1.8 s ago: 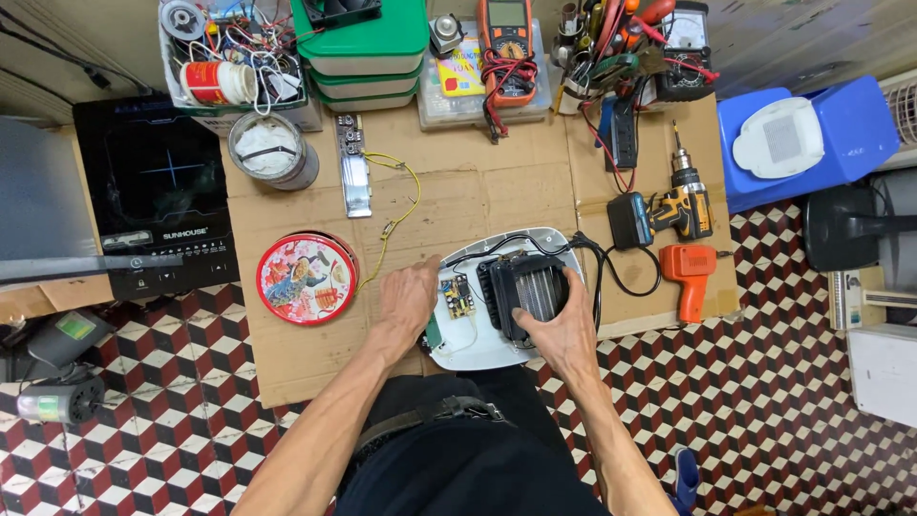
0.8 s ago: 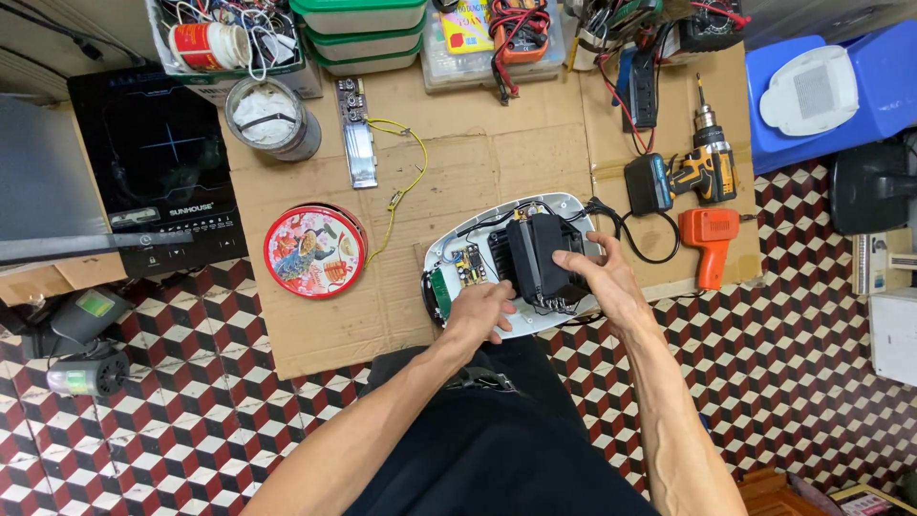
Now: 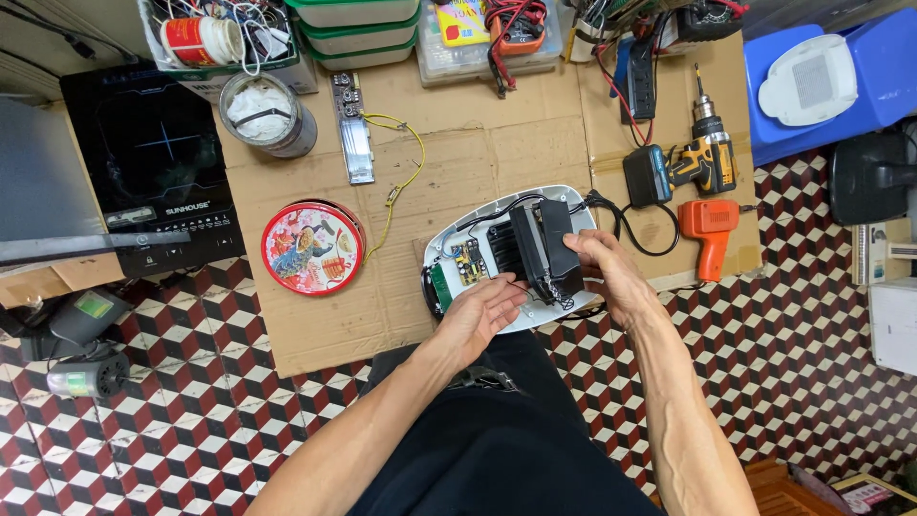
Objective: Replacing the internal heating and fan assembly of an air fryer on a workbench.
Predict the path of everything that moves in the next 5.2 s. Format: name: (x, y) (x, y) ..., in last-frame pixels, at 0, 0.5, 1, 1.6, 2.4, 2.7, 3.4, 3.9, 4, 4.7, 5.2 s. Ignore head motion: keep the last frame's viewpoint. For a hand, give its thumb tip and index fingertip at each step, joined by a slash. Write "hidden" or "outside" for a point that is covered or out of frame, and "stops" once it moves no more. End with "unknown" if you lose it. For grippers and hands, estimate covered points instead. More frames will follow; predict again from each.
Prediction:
left hand: (500, 278)/(513, 276) (488, 277)/(503, 279) (512, 294)/(507, 289) (505, 292)/(510, 291) (496, 289)/(499, 283) (494, 287)/(497, 280) (492, 264)/(499, 267) (488, 273)/(494, 279) (488, 278)/(498, 286) (512, 305)/(512, 305) (498, 308)/(500, 298)
right hand: (572, 239)/(574, 236) (566, 235)/(570, 237) (552, 237)/(577, 233) (550, 242)/(592, 234) (555, 245)/(604, 228) (553, 248)/(601, 228) (555, 246)/(598, 229) (552, 245)/(597, 230) (551, 245)/(596, 230) (541, 258)/(596, 237) (528, 289)/(591, 259)

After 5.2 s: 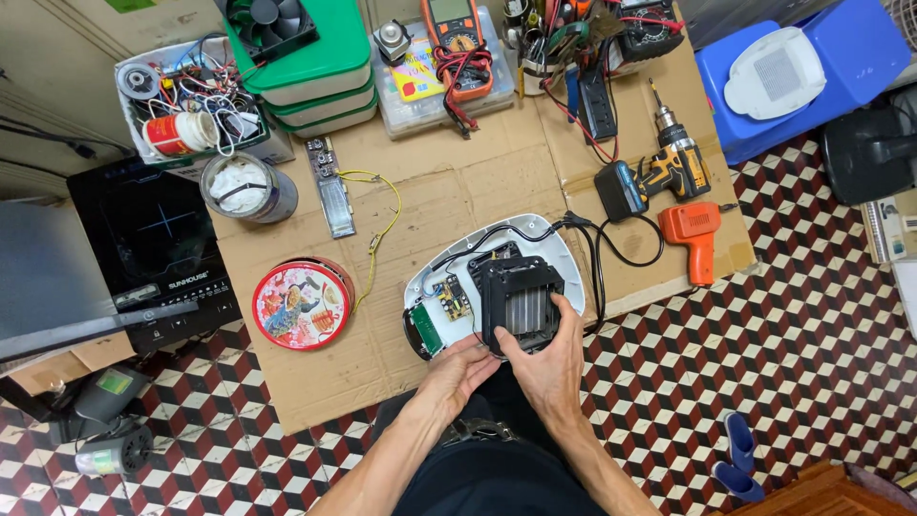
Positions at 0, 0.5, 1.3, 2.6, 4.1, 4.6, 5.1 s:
black heating and fan assembly: (519, 302) (521, 305) (516, 315) (494, 315) (512, 302) (508, 301) (504, 291)
left hand: (486, 349)/(488, 338) (487, 353)/(487, 348) (483, 350)/(485, 345) (482, 335)/(456, 285) (483, 277)/(486, 255) (484, 285)/(491, 266) (486, 281)/(485, 258)
right hand: (501, 331)/(560, 294) (504, 338)/(560, 300) (499, 358)/(552, 315) (492, 372)/(531, 321) (537, 313)/(542, 275) (535, 310)/(535, 275) (530, 299)/(529, 271)

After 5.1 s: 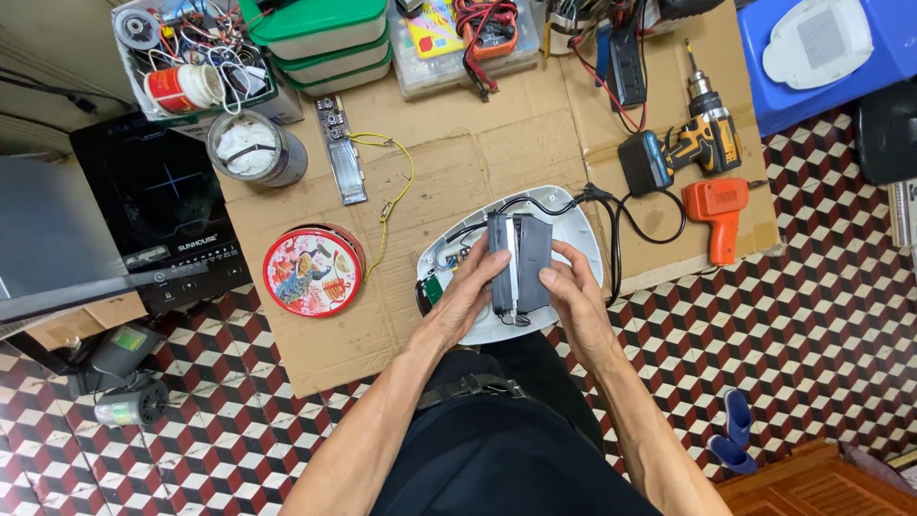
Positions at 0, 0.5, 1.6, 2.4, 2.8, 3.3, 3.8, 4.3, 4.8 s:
black heating and fan assembly: (519, 264) (509, 262) (519, 283) (513, 282) (511, 282) (515, 285) (520, 284) (527, 275) (525, 275)
left hand: (501, 254)/(498, 228) (494, 249)/(501, 232) (504, 292)/(513, 234) (478, 245)/(518, 226) (480, 246)/(518, 226) (489, 247)/(527, 231) (495, 264)/(526, 243) (533, 309)/(526, 248) (531, 315)/(518, 237)
right hand: (546, 274)/(545, 244) (535, 270)/(544, 245) (544, 297)/(558, 231) (507, 337)/(563, 246) (503, 337)/(558, 245) (501, 337)/(558, 248) (505, 338)/(566, 255) (515, 324)/(576, 259) (512, 326)/(570, 260)

